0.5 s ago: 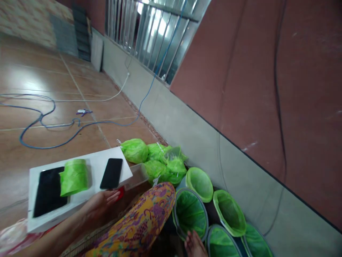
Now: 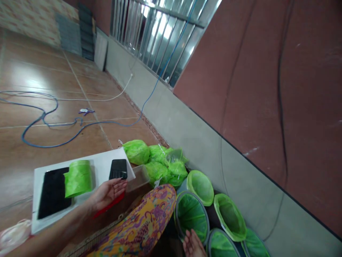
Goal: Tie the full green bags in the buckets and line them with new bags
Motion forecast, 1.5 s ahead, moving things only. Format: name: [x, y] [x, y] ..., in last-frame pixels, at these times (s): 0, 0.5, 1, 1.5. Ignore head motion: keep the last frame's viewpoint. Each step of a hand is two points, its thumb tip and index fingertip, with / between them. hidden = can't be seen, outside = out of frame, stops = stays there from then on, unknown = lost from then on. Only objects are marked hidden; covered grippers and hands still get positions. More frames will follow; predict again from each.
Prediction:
black smartphone: [118, 173] [117, 172] [141, 185] [164, 207]
left hand: [122, 182]/[124, 180] [119, 181]/[121, 180] [139, 206]/[136, 213] [156, 240]/[159, 239]
right hand: [191, 233]/[192, 232] [190, 229]/[190, 228] [184, 210]/[176, 206] [182, 208]/[173, 202]

